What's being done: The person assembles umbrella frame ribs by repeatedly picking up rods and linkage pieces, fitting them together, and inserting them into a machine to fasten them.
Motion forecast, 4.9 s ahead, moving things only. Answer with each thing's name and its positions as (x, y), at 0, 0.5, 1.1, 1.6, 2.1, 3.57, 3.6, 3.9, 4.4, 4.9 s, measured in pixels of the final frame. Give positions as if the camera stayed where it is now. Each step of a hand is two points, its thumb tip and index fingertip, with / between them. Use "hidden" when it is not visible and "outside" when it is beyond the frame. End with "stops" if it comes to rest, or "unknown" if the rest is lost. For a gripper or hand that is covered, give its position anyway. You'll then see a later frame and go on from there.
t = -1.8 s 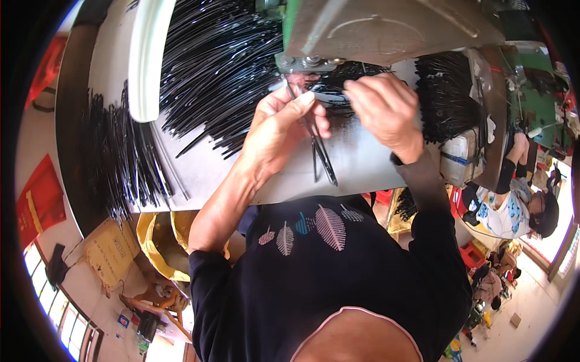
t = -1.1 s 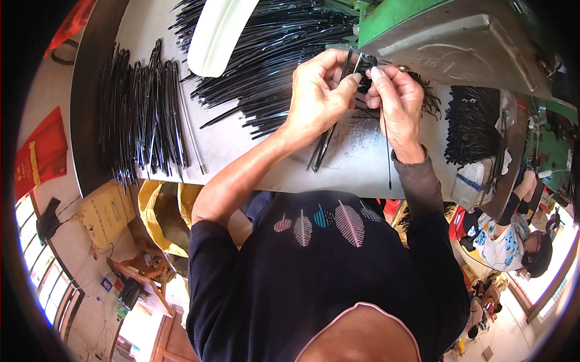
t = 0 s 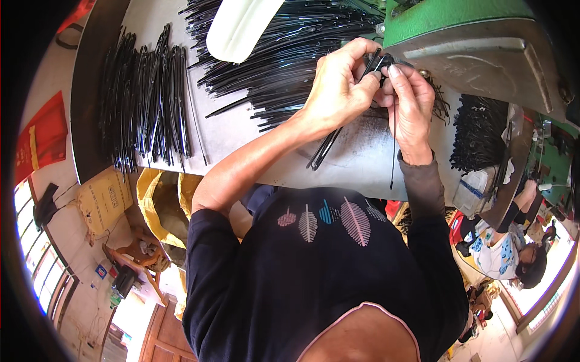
folded black umbrella rib assembly: (345, 109) (340, 105) (346, 109) (354, 107) (349, 102) (174, 88) stops
thin black wire rod: (395, 129) (408, 126) (369, 134) (381, 135) hidden hidden hidden hidden hidden hidden
left hand: (373, 76)/(379, 56) (371, 74)/(380, 55) (384, 76)/(379, 59) (390, 65)/(383, 58) (390, 65)/(379, 58) (333, 83)/(339, 71) (333, 82)/(340, 69) (353, 98)/(349, 91) (361, 88)/(357, 98) (355, 77)/(360, 70)
right hand: (392, 70)/(385, 73) (395, 65)/(387, 84) (375, 98)/(359, 118) (385, 86)/(366, 105) (363, 143)/(352, 153) (364, 103)/(365, 97) (365, 102)/(366, 96) (369, 97)/(369, 89) (369, 107)/(371, 96) (369, 103)/(369, 91)

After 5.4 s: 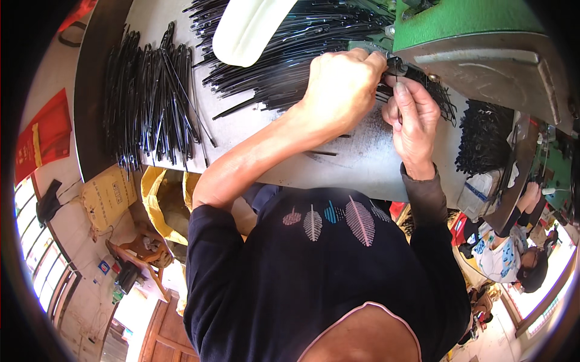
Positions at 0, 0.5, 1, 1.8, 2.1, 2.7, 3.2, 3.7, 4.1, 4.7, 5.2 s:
short black linkage piece: (398, 98) (398, 95) (398, 94) (388, 95) (394, 94) (394, 92) (394, 92) (399, 92) (402, 95) (382, 124) (396, 116)
left hand: (372, 71)/(375, 66) (373, 70)/(375, 67) (374, 76)/(378, 63) (374, 74)/(377, 65) (372, 74)/(380, 64) (370, 73)/(379, 60) (372, 74)/(376, 63) (364, 71)/(373, 59) (361, 87)/(373, 60) (300, 36)/(299, 30) (358, 69)/(368, 55)
right hand: (396, 89)/(387, 82) (397, 83)/(390, 76) (395, 84)/(389, 76) (385, 84)/(381, 78) (391, 84)/(387, 76) (393, 81)/(388, 74) (392, 83)/(388, 77) (399, 81)/(388, 78) (402, 74)/(383, 79) (392, 131)/(394, 124) (385, 116)/(386, 113)

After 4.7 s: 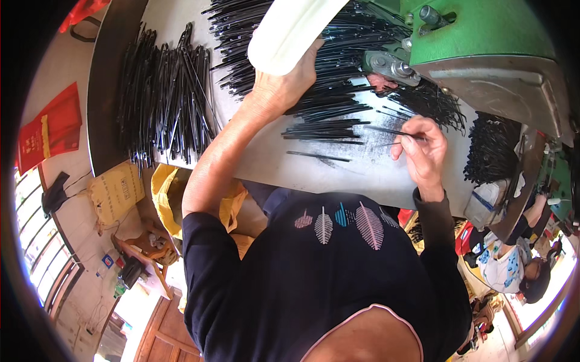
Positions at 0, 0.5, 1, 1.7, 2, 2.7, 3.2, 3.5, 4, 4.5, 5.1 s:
folded black umbrella rib assembly: hidden hidden hidden hidden hidden (350, 91) (372, 71) (384, 61) (379, 63) (393, 77) (368, 129)
short black linkage piece: (395, 132) (409, 125) (404, 107) (412, 105) (411, 104) (384, 92) hidden hidden hidden hidden hidden
left hand: (318, 43)/(318, 37) (374, 78)/(384, 65) (375, 76)/(384, 65) (385, 77)/(397, 68) (381, 92)/(390, 61) (334, 95)/(338, 106) (320, 78)/(336, 82) (373, 50)/(385, 52) (372, 45)/(378, 50) (381, 61)/(389, 72) (386, 95)/(388, 102)
right hand: (404, 139)/(407, 133) (398, 124)/(399, 122) (392, 102)/(392, 93) (401, 98)/(401, 92) (404, 95)/(395, 97) (396, 82)/(372, 69) (439, 90)/(426, 84) (451, 92)/(435, 76) (446, 92)/(431, 84) (482, 126)/(487, 118) (411, 117)/(404, 103)

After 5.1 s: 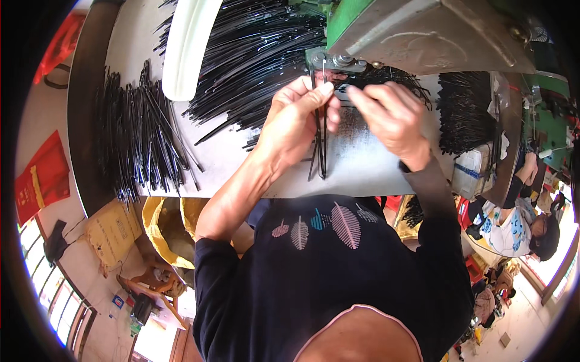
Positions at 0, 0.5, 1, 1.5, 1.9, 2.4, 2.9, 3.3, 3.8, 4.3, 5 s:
folded black umbrella rib assembly: (321, 125) (315, 117) (311, 123) (316, 115) (318, 114) (321, 115) (325, 120) (319, 124) (307, 124) (308, 122) (321, 119)
thin black wire rod: hidden (363, 127) (363, 130) (367, 127) (368, 126) (345, 134) (338, 145) (331, 146) (322, 140) (322, 138) (336, 141)
left hand: (331, 88)/(335, 94) (341, 85)/(340, 83) (338, 79)/(339, 66) (343, 76)/(345, 60) (346, 75)/(349, 59) (351, 76)/(348, 57) (349, 77)/(343, 59) (347, 76)/(336, 68) (337, 75)/(334, 73) (332, 69)/(324, 72) (348, 72)/(337, 74)
right hand: (366, 104)/(354, 92) (350, 78)/(345, 81) (348, 74)/(342, 80) (357, 69)/(346, 75) (360, 67)/(348, 71) (345, 101)/(334, 129) (340, 105)/(330, 134) (370, 89)/(351, 100) (400, 79)/(378, 66) unknown

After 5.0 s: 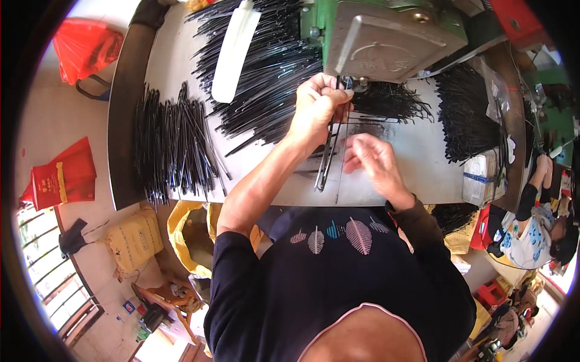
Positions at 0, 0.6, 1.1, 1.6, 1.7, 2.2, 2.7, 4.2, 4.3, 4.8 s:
folded black umbrella rib assembly: (331, 134) (340, 131) (339, 127) (341, 126) (341, 125) (330, 131) hidden hidden hidden hidden
thin black wire rod: (344, 152) (354, 142) (355, 141) (356, 145) (357, 147) (350, 150) hidden hidden hidden hidden
bunch of assembled black umbrella ribs: (174, 145) (174, 145) (174, 145) (174, 145) (174, 145) (174, 145) (154, 147) (167, 143) stops
left hand: (350, 92)/(341, 95) (357, 84)/(348, 80) (354, 82)/(342, 82) (355, 81)/(352, 80) (356, 81)/(352, 81) (347, 81)/(338, 83) (192, 141)/(175, 128) (303, 156)/(304, 148) (311, 155)/(309, 150) (317, 135)/(310, 126)
right hand: (356, 141)/(347, 147) (350, 137)/(347, 149) (349, 138)/(349, 149) (350, 136)/(348, 149) (353, 134)/(348, 149) (352, 137)/(346, 151) (349, 138)/(342, 148) (367, 122)/(368, 119) (367, 122)/(368, 119) (365, 131)/(366, 126)

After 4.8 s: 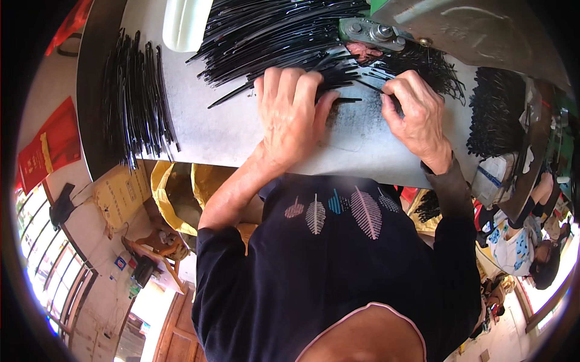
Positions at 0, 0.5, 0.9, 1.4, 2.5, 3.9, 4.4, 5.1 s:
short black linkage piece: hidden hidden (311, 122) (310, 127) (275, 135) (306, 154) (275, 137) (273, 131)
short black linkage piece: (377, 90) (354, 104) hidden hidden (323, 143) stops
short black linkage piece: hidden hidden hidden hidden hidden (302, 123) (310, 110) hidden
left hand: (328, 92)/(322, 81) (316, 105)/(312, 94) (319, 132)/(321, 122) (316, 138)/(316, 129) (288, 136)/(285, 141) (304, 142)/(301, 136) (270, 133)/(268, 139) (276, 134)/(276, 138)
right hand: (388, 97)/(392, 93) (378, 108)/(382, 105) (362, 89)/(361, 63) (350, 81)/(350, 71) (374, 99)/(373, 85) (335, 124)/(336, 120) (336, 138)/(328, 110) (377, 92)/(377, 71)

